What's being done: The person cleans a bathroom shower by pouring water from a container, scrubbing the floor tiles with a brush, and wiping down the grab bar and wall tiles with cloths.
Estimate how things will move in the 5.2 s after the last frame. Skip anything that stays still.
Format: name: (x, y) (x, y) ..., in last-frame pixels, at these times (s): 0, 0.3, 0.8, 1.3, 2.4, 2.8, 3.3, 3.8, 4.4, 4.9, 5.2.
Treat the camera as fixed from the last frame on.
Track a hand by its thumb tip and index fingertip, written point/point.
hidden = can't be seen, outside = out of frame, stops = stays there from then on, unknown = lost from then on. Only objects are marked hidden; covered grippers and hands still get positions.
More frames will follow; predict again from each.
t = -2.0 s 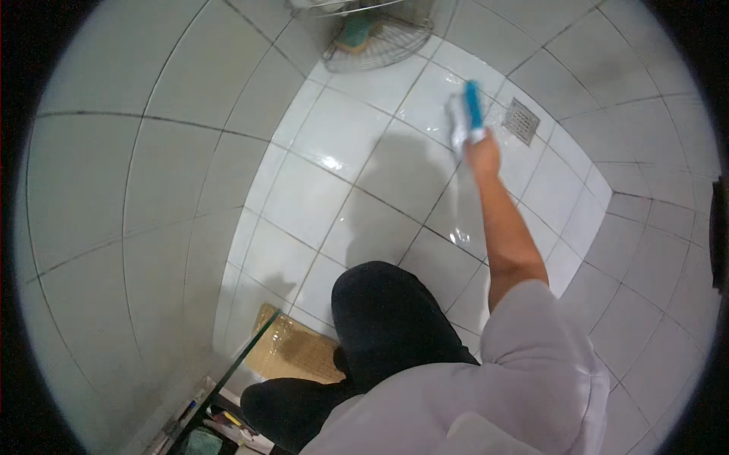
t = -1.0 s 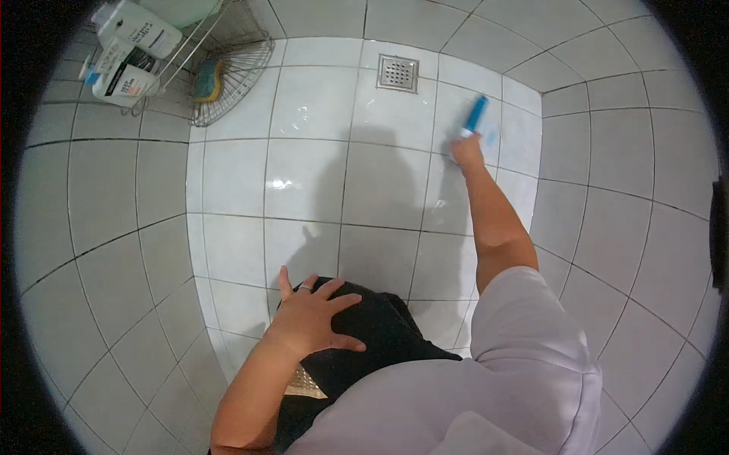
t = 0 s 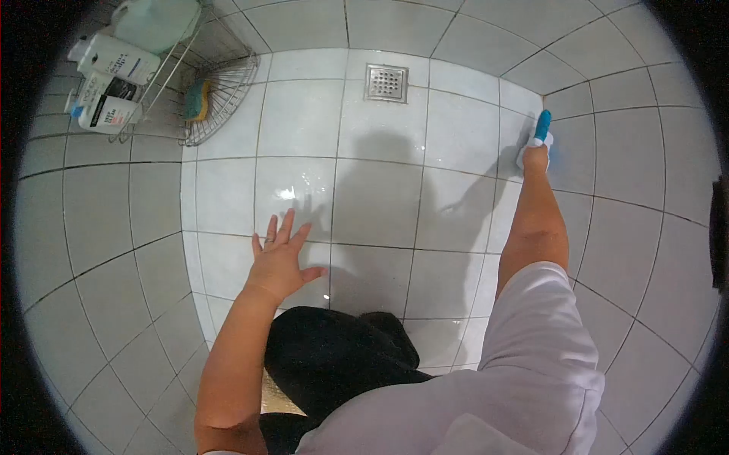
blue and white scrub brush: (539, 135) (490, 98) (423, 72) (380, 68) (383, 100) (480, 101) (442, 81) (421, 66) (253, 106) (295, 74) (298, 96)
left hand: (322, 271)/(307, 223) (318, 264)/(302, 226) (311, 279)/(294, 245) (307, 279)/(297, 247) (314, 271)/(308, 239) (316, 270)/(312, 239) stops
right hand: (524, 138)/(536, 137) (494, 115)/(502, 106) (425, 94)/(434, 78) (390, 84)/(389, 64) (398, 112)/(401, 99) (463, 114)/(478, 105) (439, 100)/(451, 85) (420, 90)/(428, 74) (269, 123)/(271, 108) (297, 81)/(306, 70) (305, 109)/(315, 95)

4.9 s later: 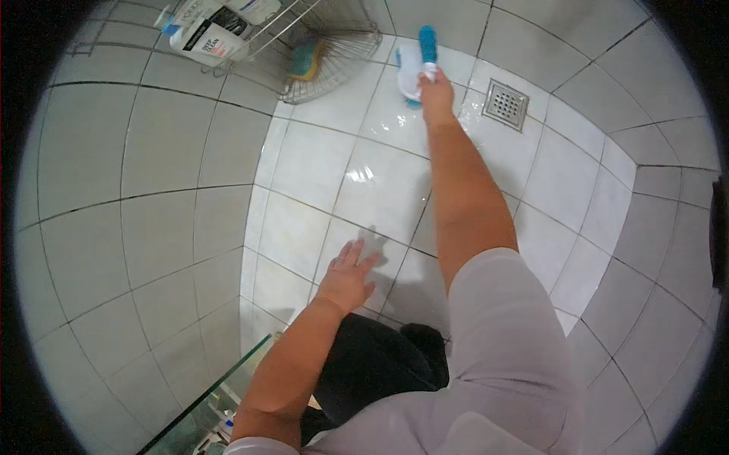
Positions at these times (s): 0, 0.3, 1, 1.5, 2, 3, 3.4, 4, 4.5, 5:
blue and white scrub brush: (419, 65) (419, 89) (622, 221) (602, 136) (571, 131) (523, 142) (484, 117) (83, 207) (243, 437) outside
left hand: (372, 281)/(375, 249) (386, 278)/(391, 245) (403, 276)/(412, 244) (400, 277)/(409, 242) (405, 273)/(413, 240) (283, 327)/(262, 291) (220, 384)/(181, 348) unknown
right hand: (420, 73)/(431, 65) (425, 105)/(438, 94) (612, 232)/(628, 223) (586, 149)/(601, 139) (566, 152)/(580, 139) (514, 158)/(532, 147) (465, 201)/(480, 140) unknown

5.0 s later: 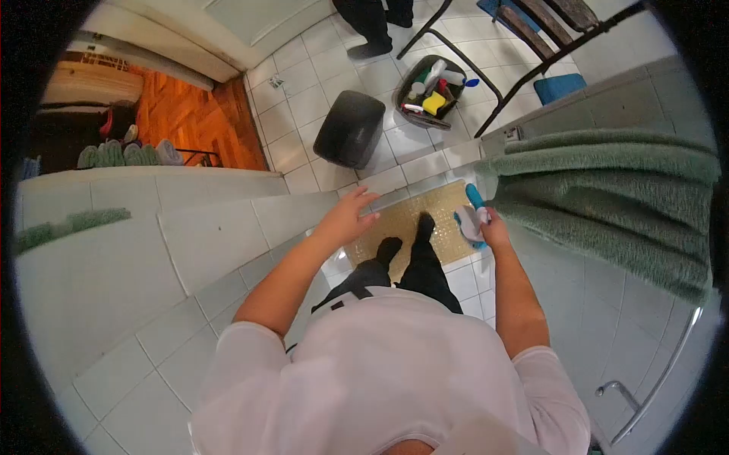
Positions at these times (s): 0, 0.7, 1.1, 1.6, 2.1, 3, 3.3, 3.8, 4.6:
blue and white scrub brush: (473, 216) (435, 103) (428, 70) stops
left hand: (375, 215)/(376, 193) (364, 170)/(363, 153) (388, 188)/(387, 170) (427, 156)/(435, 136) unknown
right hand: (481, 222)/(484, 206) (434, 92)/(440, 84) (428, 86)/(433, 76) (464, 179)/(465, 169) (470, 284)/(479, 276) (497, 330)/(501, 325) (482, 324)/(488, 321) (478, 357)/(485, 357) (662, 378)/(653, 384)

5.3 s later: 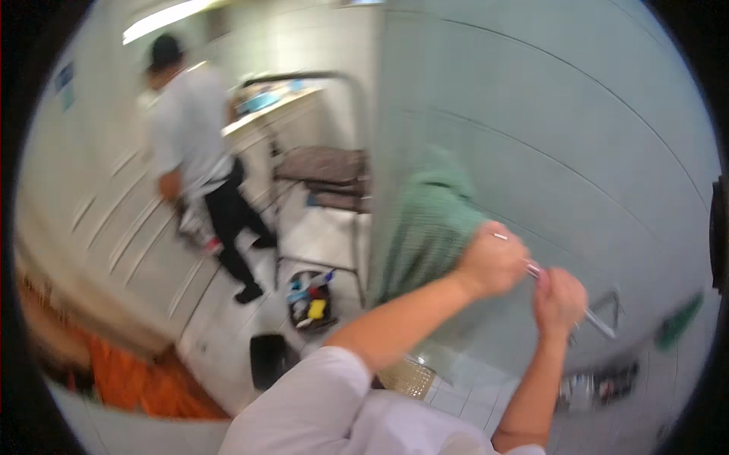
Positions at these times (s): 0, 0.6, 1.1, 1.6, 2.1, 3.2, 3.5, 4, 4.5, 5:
blue microfiber cloth: hidden hidden hidden hidden (173, 202) (214, 271) (425, 308) (595, 303) (595, 308) (504, 256)
large pale green towel: (427, 233) (427, 233) (427, 233) (427, 233) (427, 233) (427, 233) (427, 233) (427, 233) (429, 255) (429, 266)
left hand: (524, 259)/(513, 257) (521, 255)/(508, 252) (520, 257)/(508, 253) (471, 295)/(471, 277) (276, 301)/(269, 294) (220, 258)/(220, 260) (407, 355)/(414, 337) (469, 202)/(465, 190) (464, 199)/(454, 195) (452, 218)/(457, 199)
right hand: (542, 267)/(548, 276) (536, 262)/(543, 271) (537, 262)/(545, 271) (537, 262)/(545, 271) (531, 264)/(543, 277) (547, 269)/(556, 261) (414, 357)/(425, 322) (567, 302)/(579, 301) (584, 313)/(597, 304) (514, 266)/(516, 251)

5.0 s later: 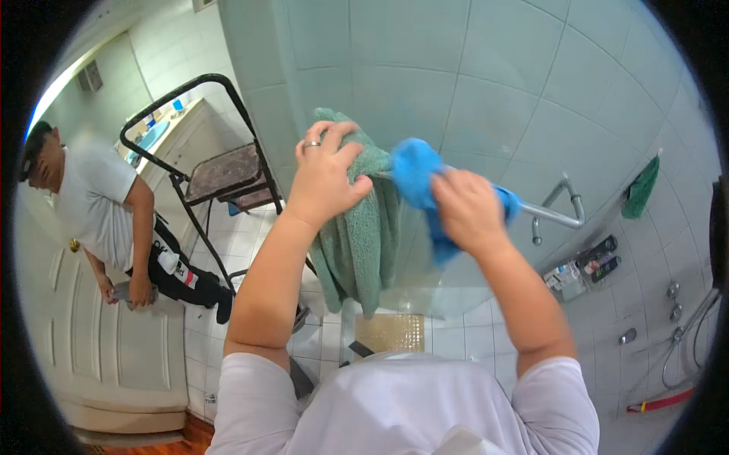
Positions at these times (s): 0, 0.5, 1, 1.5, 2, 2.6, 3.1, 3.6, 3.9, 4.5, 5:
blue microfiber cloth: (435, 191) (546, 235) (420, 197) (616, 261) (395, 228) (629, 213) (336, 161) (462, 167) (595, 286) (586, 241) (550, 387)
large pale green towel: (355, 222) (355, 222) (360, 222) (350, 216) (339, 208) (491, 257) (525, 233) (478, 265) (463, 237) (431, 241) (479, 235)
left hand: (362, 172)/(360, 151) (396, 135)/(354, 63) (367, 208)/(308, 151) (336, 176)/(296, 143) (310, 169)/(311, 155) (526, 201)/(510, 189) (525, 230)/(510, 204) (509, 235)/(514, 207) (409, 131)/(410, 126) (297, 117)/(305, 119) (440, 266)/(442, 244)
right hand: (450, 197)/(446, 181) (536, 232)/(552, 218) (398, 186)/(398, 180) (599, 249)/(600, 243) (385, 209)/(391, 198) (630, 181)/(631, 176) (323, 163)/(323, 151) (506, 159)/(500, 116) (601, 212)/(594, 209) (604, 191)/(594, 189) (536, 387)/(542, 379)

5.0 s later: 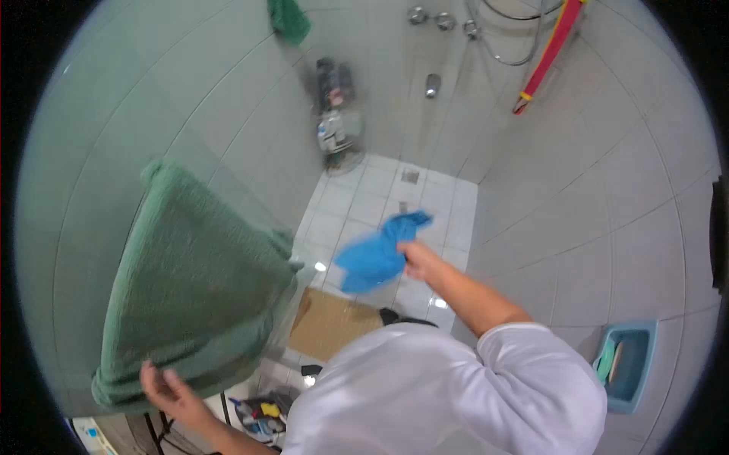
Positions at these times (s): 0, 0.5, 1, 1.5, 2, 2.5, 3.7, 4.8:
blue microfiber cloth: (378, 255) (398, 194) (336, 166) (263, 2) (133, 43) hidden (276, 64) outside
left hand: (167, 371)/(150, 364) (381, 193)/(377, 175) (368, 174)/(360, 163) (197, 154)/(186, 139) (227, 66)/(205, 62) (196, 39)/(173, 22) (198, 32)/(184, 24) (194, 31)/(187, 20)
right hand: (391, 246)/(388, 234) (430, 191)/(420, 162) (361, 167)/(346, 174) outside (136, 53)/(128, 57) unknown

